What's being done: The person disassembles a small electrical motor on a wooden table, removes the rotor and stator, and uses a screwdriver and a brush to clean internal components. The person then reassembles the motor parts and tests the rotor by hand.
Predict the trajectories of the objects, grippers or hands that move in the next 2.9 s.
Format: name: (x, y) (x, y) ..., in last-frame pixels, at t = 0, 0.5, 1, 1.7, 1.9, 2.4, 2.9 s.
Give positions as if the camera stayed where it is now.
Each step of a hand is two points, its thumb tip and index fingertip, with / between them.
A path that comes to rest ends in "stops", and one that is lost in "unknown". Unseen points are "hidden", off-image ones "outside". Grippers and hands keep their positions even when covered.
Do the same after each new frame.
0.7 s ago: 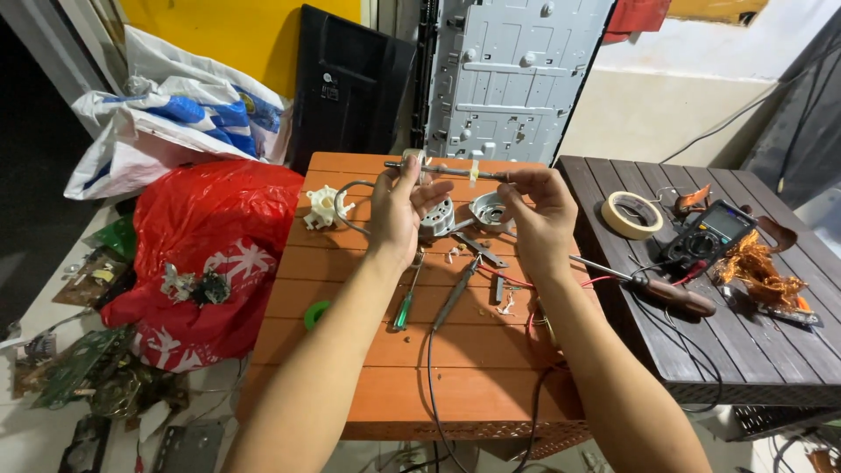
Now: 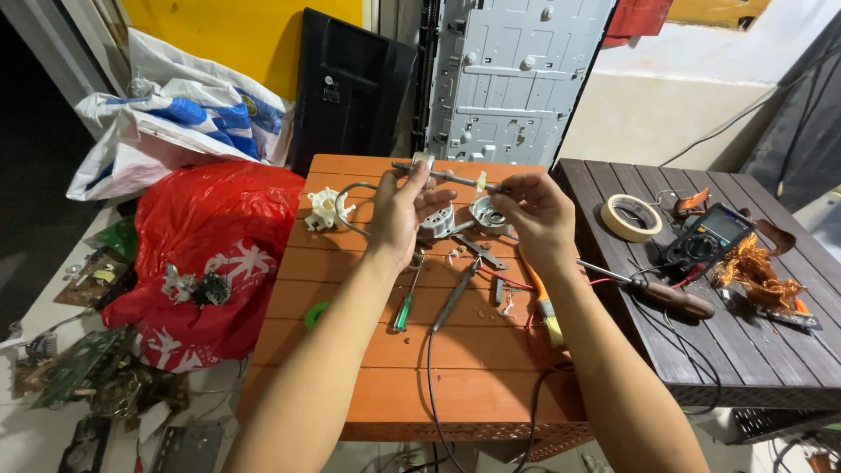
metal motor rotor with shaft: (438, 173) (442, 174) (433, 166) (467, 188) (464, 188) (465, 189) (546, 189)
left hand: (422, 161)/(422, 169) (433, 164)/(425, 156) (415, 153)/(415, 150) (478, 191)/(463, 182) (470, 187)/(458, 185) (474, 187)/(460, 187) (439, 191)/(435, 178)
right hand: (488, 199)/(502, 183) (491, 204)/(501, 192) (496, 197)/(495, 187) (474, 207)/(477, 202) (469, 206)/(473, 206) (473, 207)/(477, 201) (557, 203)/(554, 201)

